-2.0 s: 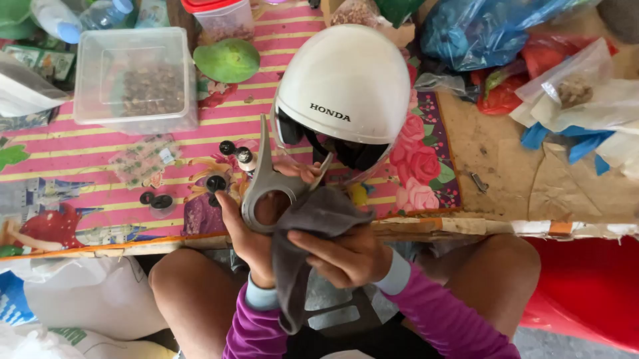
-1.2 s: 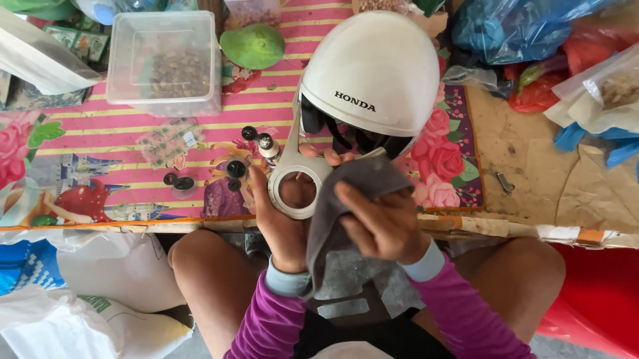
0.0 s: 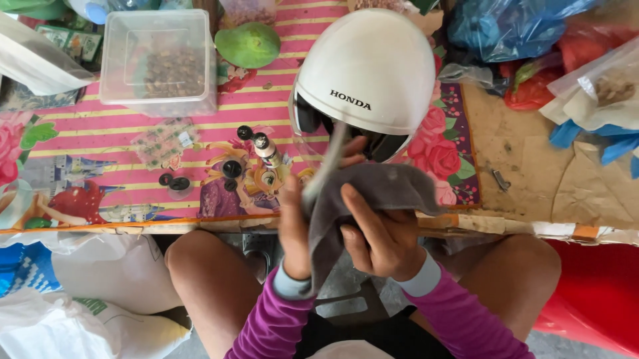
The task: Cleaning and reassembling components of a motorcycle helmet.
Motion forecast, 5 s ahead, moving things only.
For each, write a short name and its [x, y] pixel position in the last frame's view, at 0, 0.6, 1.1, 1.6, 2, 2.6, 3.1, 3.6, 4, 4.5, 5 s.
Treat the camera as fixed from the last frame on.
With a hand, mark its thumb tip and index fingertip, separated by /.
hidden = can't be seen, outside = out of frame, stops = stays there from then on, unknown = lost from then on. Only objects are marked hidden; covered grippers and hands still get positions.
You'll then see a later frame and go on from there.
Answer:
gray cleaning cloth: [364, 191] [351, 193] [342, 220] [346, 200] [351, 185] [343, 190] [368, 192] [362, 183] [363, 184] [351, 190] [404, 192]
silver two-pronged ring bracket: [319, 177] [296, 162] [336, 167] [308, 178] [296, 183] [317, 172] [303, 173] [303, 176] [301, 175] [312, 171] [305, 178]
left hand: [289, 174]/[356, 155] [241, 167]/[293, 146] [293, 173]/[258, 133] [285, 193]/[292, 127] [240, 184]/[317, 140] [274, 183]/[336, 139] [238, 175]/[325, 140] [242, 173]/[339, 152] [239, 170]/[335, 148] [273, 173]/[338, 134] [246, 169]/[342, 150]
right hand: [348, 222]/[355, 183] [378, 179]/[380, 138] [361, 191]/[371, 161] [332, 234]/[336, 207] [332, 227]/[346, 175] [330, 258]/[328, 201] [339, 242]/[326, 216] [343, 217]/[337, 184] [348, 217]/[341, 191] [333, 242]/[336, 195] [395, 205]/[465, 185]

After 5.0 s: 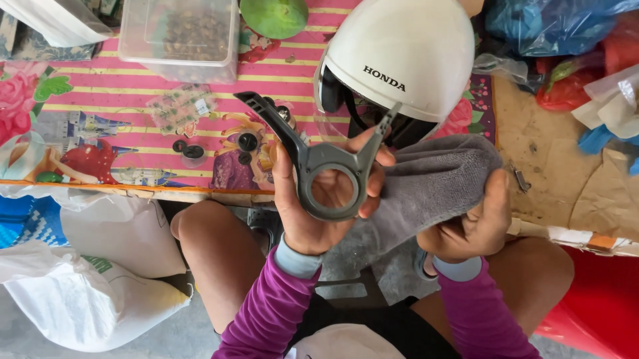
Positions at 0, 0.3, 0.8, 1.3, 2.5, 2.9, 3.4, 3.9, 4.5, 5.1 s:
gray cleaning cloth: [434, 184] [444, 180] [441, 181] [376, 176] [366, 173] [431, 162] [480, 150] [493, 156] stops
silver two-pronged ring bracket: [329, 162] [332, 171] [355, 170] [339, 164] [341, 152] [316, 145] [337, 145] [381, 159] [402, 149] [405, 149]
left hand: [267, 146]/[371, 134] [267, 160]/[381, 147] [343, 183]/[354, 106] [304, 152]/[348, 124] [291, 149]/[347, 100] [255, 146]/[313, 104] [286, 149]/[311, 107] [347, 178]/[363, 158] [377, 189]/[378, 164] [360, 171]/[361, 154]
right hand: [419, 197]/[502, 183] [427, 190]/[520, 168] [442, 190]/[530, 165] [377, 204]/[402, 162] [338, 234]/[335, 195] [520, 166]/[538, 137] [530, 123]/[534, 104] [439, 166]/[413, 162] [417, 157]/[401, 146] [428, 146]/[422, 133]

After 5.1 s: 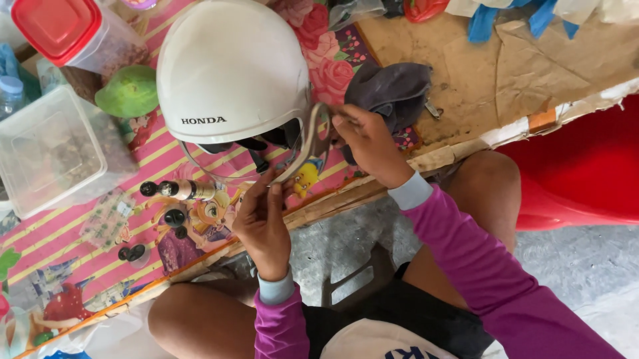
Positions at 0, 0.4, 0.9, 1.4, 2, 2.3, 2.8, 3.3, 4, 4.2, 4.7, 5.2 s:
left hand: [277, 186]/[272, 169] [297, 175]/[294, 162] [292, 166]/[289, 156] [293, 167]/[287, 160] [295, 171]/[291, 153] stops
right hand: [335, 121]/[328, 109] [325, 131]/[319, 112] [319, 126]/[328, 99] [320, 135]/[320, 119] [308, 148]/[321, 119] [306, 149]/[323, 123] [306, 151]/[324, 120] [309, 150]/[321, 126] [307, 153]/[320, 123] [306, 154]/[324, 120] [307, 153]/[325, 119] [313, 147]/[319, 123]

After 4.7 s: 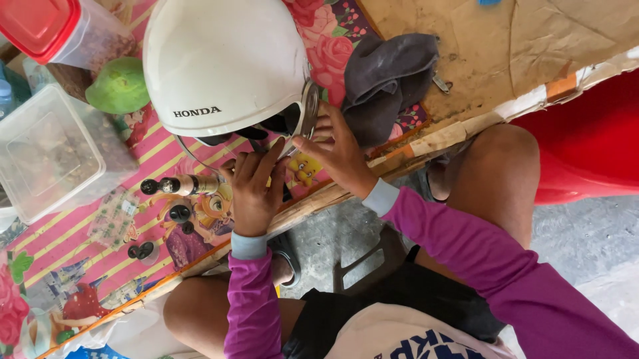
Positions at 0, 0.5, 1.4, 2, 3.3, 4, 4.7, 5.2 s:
silver two-pronged ring bracket: [306, 118] [304, 116] [258, 131] stops
round black cap with gray rim: [180, 213] [180, 213] [180, 213] [179, 202] [201, 207] [272, 193] [273, 190] [278, 186]
left hand: [285, 161]/[280, 140] [284, 159]/[277, 144] [115, 224]/[126, 216] [190, 204]/[168, 195] [217, 201]/[185, 193] [274, 202]/[254, 178] [263, 200]/[253, 178] [172, 222]/[167, 221]
right hand: [298, 142]/[315, 103] [304, 135]/[309, 107] [327, 121]/[330, 96] [276, 221]/[263, 217] [276, 203]/[267, 194] [291, 189]/[286, 172] stops

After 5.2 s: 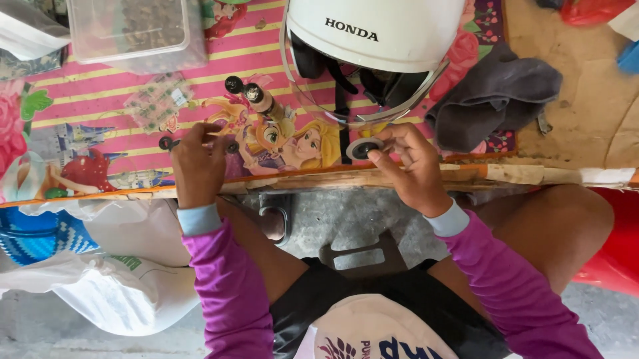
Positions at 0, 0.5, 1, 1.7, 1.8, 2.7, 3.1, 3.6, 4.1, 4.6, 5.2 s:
silver two-pronged ring bracket: [432, 82] [432, 82] [432, 82] [432, 82] [432, 82] [432, 82] [432, 82] [432, 82] [432, 82] [432, 82] [433, 97]
round black cap with gray rim: [364, 149] [362, 147] [355, 151] [264, 153] [249, 156] [249, 153] [271, 143] [325, 174] [383, 153] [421, 126] [452, 116]
small black round fastener: [233, 148] [230, 144] [258, 145] hidden hidden [213, 157] hidden hidden hidden [408, 116] hidden
clear helmet visor: [354, 104] [354, 104] [354, 104] [354, 104] [354, 104] [354, 104] [354, 104] [354, 104] [354, 104] [354, 104] [334, 105]
left hand: [230, 133]/[222, 131] [238, 149]/[225, 144] [270, 147]/[259, 142] [255, 145]/[242, 142] [248, 146]/[239, 142] [235, 144]/[225, 140] [244, 151]/[249, 141] [312, 176]/[315, 156] [362, 169]/[359, 156] [373, 131]/[370, 118] [408, 115]/[407, 104]
right hand: [373, 157]/[378, 139] [373, 155]/[379, 138] [362, 158]/[366, 140] [269, 155]/[269, 136] [251, 157]/[248, 135] [253, 152]/[252, 143] [274, 143]/[273, 133] [333, 170]/[325, 151] [389, 161]/[388, 146] [436, 131]/[431, 119] [451, 124]/[453, 113]

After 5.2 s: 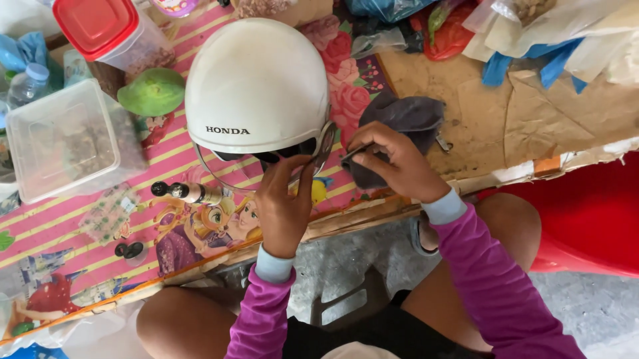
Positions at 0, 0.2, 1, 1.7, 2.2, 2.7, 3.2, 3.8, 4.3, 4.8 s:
silver two-pronged ring bracket: [323, 148] [322, 145] [318, 155] [321, 159] [318, 154] [322, 155] [325, 156] [330, 165] [336, 158] [340, 150]
round black cap with gray rim: [356, 153] [342, 142] [326, 152] [325, 157] [320, 153] [325, 154] [328, 152] hidden hidden hidden
clear helmet visor: [250, 175] [246, 171] [242, 182] [243, 183] [239, 185] [240, 184] [229, 180] [270, 199] [276, 198] [281, 194]
left hand: [312, 165]/[306, 157] [308, 155]/[305, 150] [310, 156]/[305, 151] [308, 152]/[303, 143] [311, 152]/[308, 144] [311, 149]/[307, 142] [317, 144]/[313, 138] [326, 115]/[329, 102] [332, 124]/[336, 113] [333, 110]/[334, 95]
right hand: [356, 159]/[353, 151] [348, 148]/[342, 136] [334, 160]/[328, 148] [329, 162]/[327, 141] [322, 164]/[327, 141] [325, 162]/[325, 134] [334, 158]/[329, 136] [340, 162]/[334, 139] [351, 151]/[336, 127] [354, 136]/[341, 112]

